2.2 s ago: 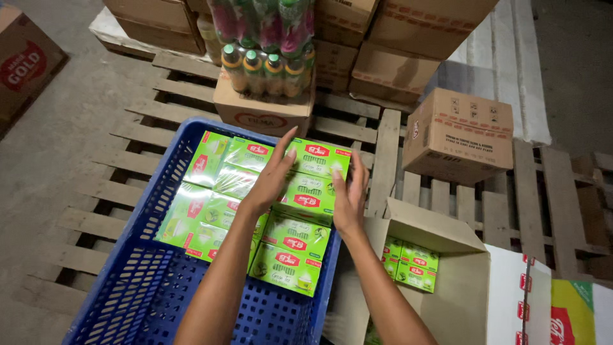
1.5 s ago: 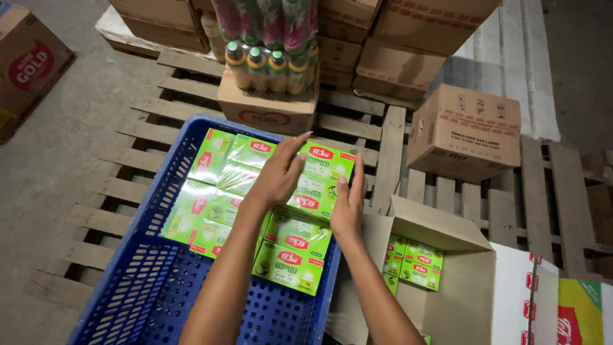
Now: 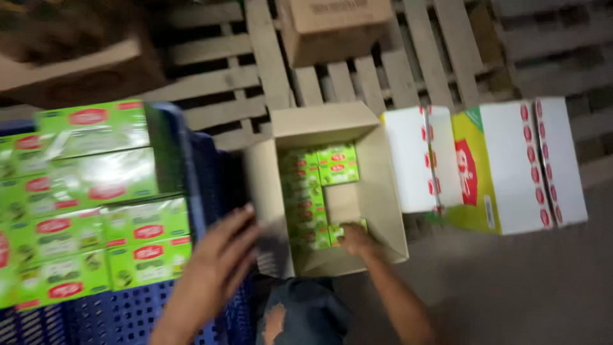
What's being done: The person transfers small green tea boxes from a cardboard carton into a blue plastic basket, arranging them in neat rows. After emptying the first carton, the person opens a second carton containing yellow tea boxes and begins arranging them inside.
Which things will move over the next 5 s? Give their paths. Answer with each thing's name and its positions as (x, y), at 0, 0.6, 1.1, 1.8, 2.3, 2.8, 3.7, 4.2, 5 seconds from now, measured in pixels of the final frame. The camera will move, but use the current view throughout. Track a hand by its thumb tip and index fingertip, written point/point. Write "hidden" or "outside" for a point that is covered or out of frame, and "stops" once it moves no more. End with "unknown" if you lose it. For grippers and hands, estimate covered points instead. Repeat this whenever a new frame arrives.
green tea box: (347, 233) (341, 232) (342, 229) (337, 215) (347, 196) (256, 243) (85, 237) (99, 224) (105, 220)
left hand: (254, 255)/(261, 225) (264, 240)/(266, 222) (265, 235)/(267, 223) (264, 238)/(267, 220) (264, 245)/(266, 227) (214, 250)/(207, 216) (26, 240)/(28, 211) (47, 227)/(27, 197) (45, 227)/(42, 192)
right hand: (336, 238)/(340, 225) (351, 222)/(340, 208) (357, 239)/(339, 208) (350, 222)/(340, 201) (354, 219)/(354, 184) (283, 273)/(268, 212) (210, 205)/(206, 180) (137, 240)/(157, 175) (154, 232)/(163, 177)

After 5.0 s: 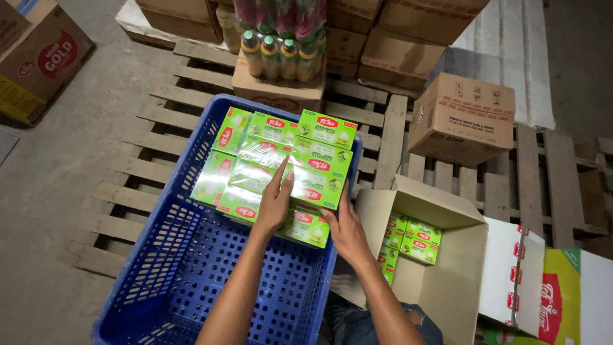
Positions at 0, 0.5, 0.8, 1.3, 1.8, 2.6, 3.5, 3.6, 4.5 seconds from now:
green tea box: (420, 250) (420, 250) (420, 250) (420, 250) (420, 250) (420, 250) (411, 261) (413, 261) (361, 278)
left hand: (293, 173)/(290, 156) (305, 144)/(288, 119) (307, 144)/(294, 122) (310, 144)/(296, 121) (314, 142)/(293, 110) (373, 265)/(384, 246) (377, 257)/(383, 244) (376, 257)/(383, 244) (357, 308)/(354, 255)
right hand: (324, 210)/(345, 181) (316, 208)/(349, 177) (318, 205)/(351, 177) (317, 206)/(348, 179) (322, 228)/(352, 186) (410, 277)/(418, 262) (419, 263)/(421, 256) (420, 270)/(423, 257) (372, 302)/(368, 256)

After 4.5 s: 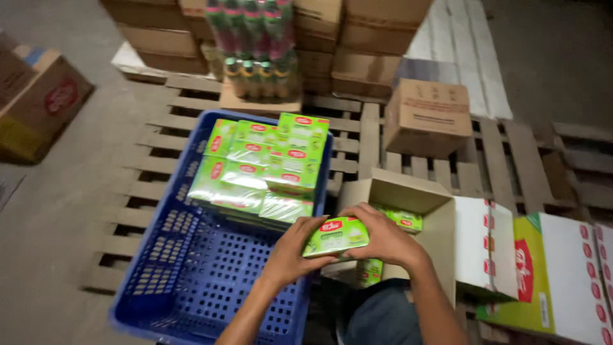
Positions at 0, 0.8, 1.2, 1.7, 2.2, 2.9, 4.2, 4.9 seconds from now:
green tea box: (335, 237) (280, 197) (284, 197) (287, 198) (287, 196) (286, 199) (281, 196) (281, 196)
left hand: (334, 260)/(328, 218) (278, 221)/(257, 172) (285, 217)/(265, 170) (287, 216)/(268, 171) (285, 214)/(269, 165) (265, 217)/(264, 172) (260, 221)/(253, 172) (349, 248)/(357, 234)
right hand: (347, 256)/(341, 220) (286, 219)/(304, 176) (285, 219)/(320, 176) (288, 224)/(319, 175) (294, 225)/(321, 178) (289, 226)/(318, 187) (298, 233)/(329, 183) (393, 279)/(395, 267)

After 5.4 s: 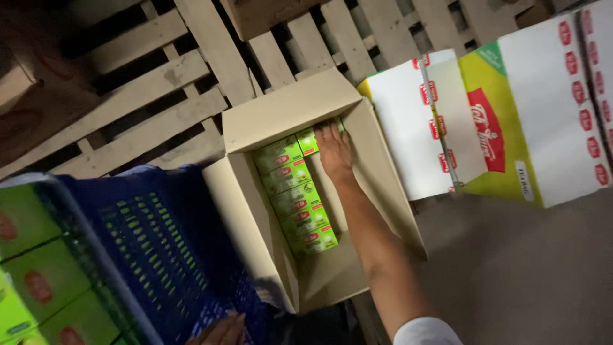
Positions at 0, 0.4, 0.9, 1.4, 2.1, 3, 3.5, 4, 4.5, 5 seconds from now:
green tea box: (317, 138) (321, 157) (329, 166) (287, 211) outside outside outside stops
right hand: (325, 142)/(318, 131) (326, 149)/(321, 141) (336, 183)/(333, 153) (303, 228)/(290, 181) outside outside outside outside outside (217, 324)/(200, 265)

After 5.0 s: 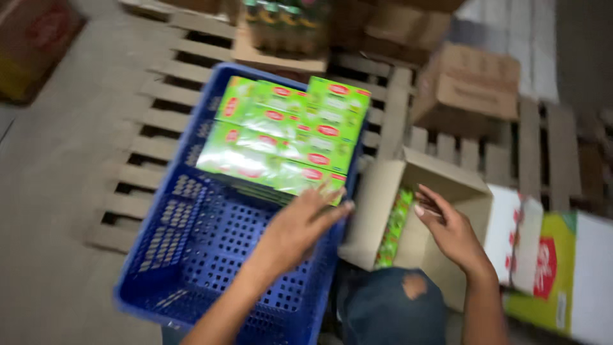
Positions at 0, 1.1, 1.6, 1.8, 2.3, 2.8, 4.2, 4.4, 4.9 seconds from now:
green tea box: hidden (380, 217) (381, 207) (384, 207) (416, 199) (352, 250) (267, 134) (267, 144) (264, 144)
left hand: (316, 224)/(350, 207) (353, 234)/(373, 226) (355, 231)/(378, 226) (349, 242)/(375, 227) (383, 239)/(383, 220) (357, 282)/(334, 229) (264, 158)/(271, 113) (268, 161)/(276, 125) (278, 148)/(274, 123)
right hand: (417, 211)/(419, 186) (392, 213)/(401, 220) (386, 204)/(399, 210) (383, 206)/(402, 205) (429, 195)/(426, 195) (367, 239)/(365, 221) (275, 293)/(266, 256) (273, 293)/(260, 259) (333, 172)/(368, 156)

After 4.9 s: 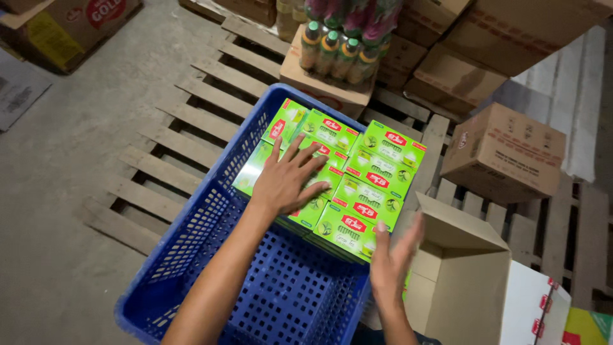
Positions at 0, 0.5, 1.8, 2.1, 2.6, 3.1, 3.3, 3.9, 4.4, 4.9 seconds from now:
green tea box: (408, 240) (408, 240) (408, 240) (408, 240) (402, 234) (401, 236) (404, 238) (416, 240) (453, 261) outside
open brown cardboard carton: (450, 278) (450, 278) (450, 278) (450, 278) (436, 278) (432, 273) (432, 273) (436, 274) stops
left hand: (330, 187)/(328, 158) (331, 186)/(334, 157) (403, 298)/(420, 283) (396, 298)/(409, 280) (372, 296)/(377, 281) (397, 288)/(407, 272) (398, 290)/(407, 272) (402, 292)/(412, 275) (407, 312)/(427, 296) outside/(391, 332)
right hand: (384, 226)/(420, 214) (366, 223)/(402, 209) (413, 291)/(413, 288) (401, 250)/(414, 251) (398, 234)/(401, 242) (393, 234)/(401, 240) (395, 236)/(396, 240) (410, 239)/(416, 245) (453, 263)/(453, 258) (409, 344)/(415, 344)

